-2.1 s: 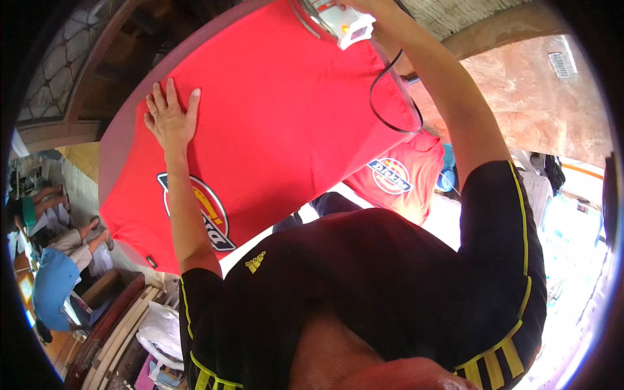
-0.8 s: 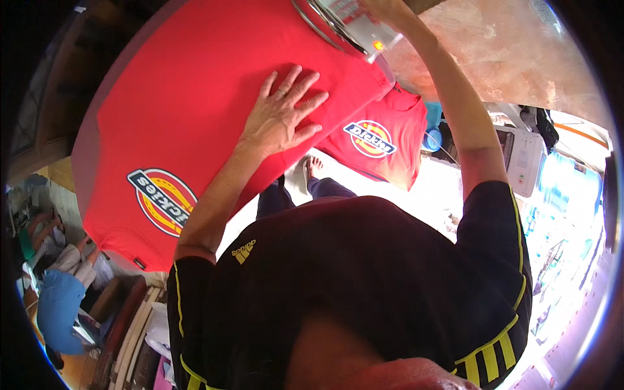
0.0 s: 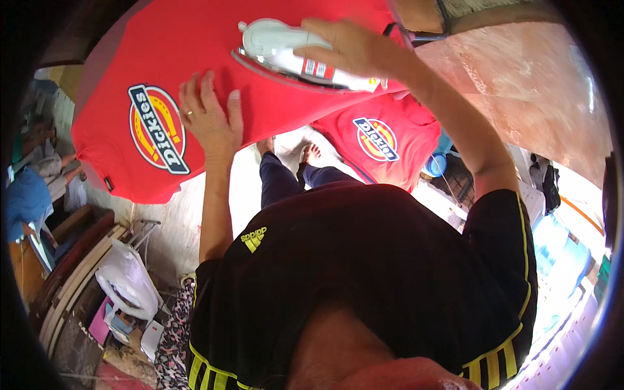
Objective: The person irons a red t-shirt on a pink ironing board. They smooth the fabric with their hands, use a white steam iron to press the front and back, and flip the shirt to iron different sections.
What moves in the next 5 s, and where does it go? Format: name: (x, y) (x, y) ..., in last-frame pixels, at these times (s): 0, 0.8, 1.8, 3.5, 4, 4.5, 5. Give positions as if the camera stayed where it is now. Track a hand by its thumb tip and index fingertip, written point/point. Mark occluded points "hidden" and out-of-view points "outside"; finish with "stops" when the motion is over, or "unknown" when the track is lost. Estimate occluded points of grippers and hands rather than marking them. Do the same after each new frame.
white steam iron: (302, 58) outside outside outside stops
red sleeveless Dickies shirt: (224, 83) (224, 83) (224, 83) (267, 118) (387, 20) (404, 15) (427, 12)
left hand: (239, 94)/(218, 76) (235, 101)/(213, 78) (232, 102)/(212, 80) (317, 143)/(318, 114) (281, 146)/(289, 121) (139, 139)/(156, 105) (284, 100)/(294, 104)
right hand: (301, 56)/(300, 37) outside outside unknown

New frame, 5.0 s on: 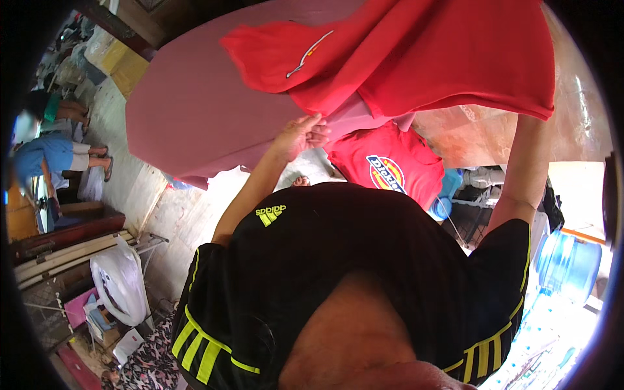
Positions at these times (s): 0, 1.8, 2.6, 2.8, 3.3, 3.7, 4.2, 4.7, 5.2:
red sleeveless Dickies shirt: (419, 54) (263, 22) (295, 142) (285, 121) (284, 108) (277, 110) (283, 109) (281, 111) (282, 105)
left hand: (316, 114)/(322, 122) (84, 21)/(95, 12) (208, 195)/(197, 180) (191, 168)/(178, 165) (185, 128)/(174, 125) (171, 126)/(170, 129) (183, 172)/(175, 182) (181, 179)/(183, 183) (213, 136)/(198, 128)
right hand: (528, 45)/(522, 39) (486, 29)/(489, 22) (395, 186)/(394, 172) (402, 148)/(410, 134) (427, 123)/(428, 120) (400, 98)/(405, 88) (399, 106)/(403, 98) (398, 103)/(399, 106) (375, 83)/(373, 77)

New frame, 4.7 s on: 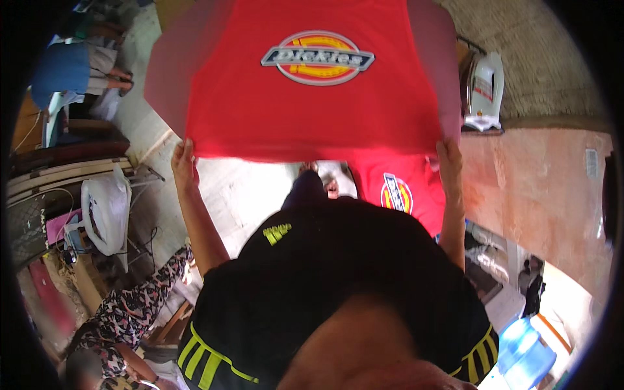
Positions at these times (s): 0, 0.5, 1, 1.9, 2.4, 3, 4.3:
white steam iron: (484, 91) (484, 91) (484, 91) (484, 91) (484, 91) (480, 99) (400, 121)
red sleeveless Dickies shirt: (315, 102) (318, 97) (317, 91) (327, 83) (325, 104) (317, 99) (317, 99)
left hand: (189, 138)/(190, 142) (234, 106)/(221, 92) (278, 22)/(267, 5) (323, 17)/outside (391, 104)/(402, 74) (416, 140)/(425, 110) (355, 98)/(353, 67)
right hand: (438, 142)/(438, 145) (424, 113)/(425, 106) (396, 33)/(391, 24) (425, 80)/(434, 71) (437, 109)/(446, 109) (492, 83)/(500, 84) (411, 96)/(421, 98)

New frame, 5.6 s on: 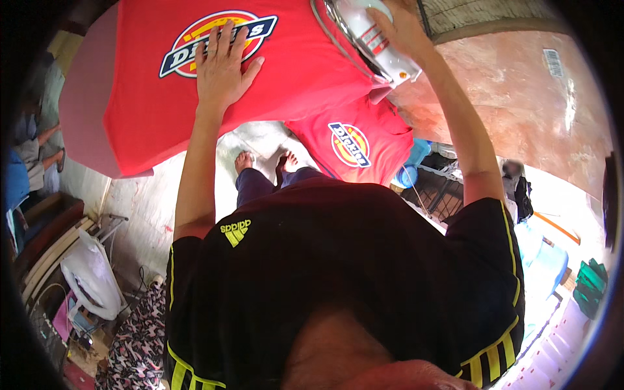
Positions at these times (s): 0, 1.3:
white steam iron: (371, 39) (378, 100)
left hand: (260, 57)/(247, 28) (313, 25)/outside
right hand: (371, 13)/outside (391, 88)/(398, 85)

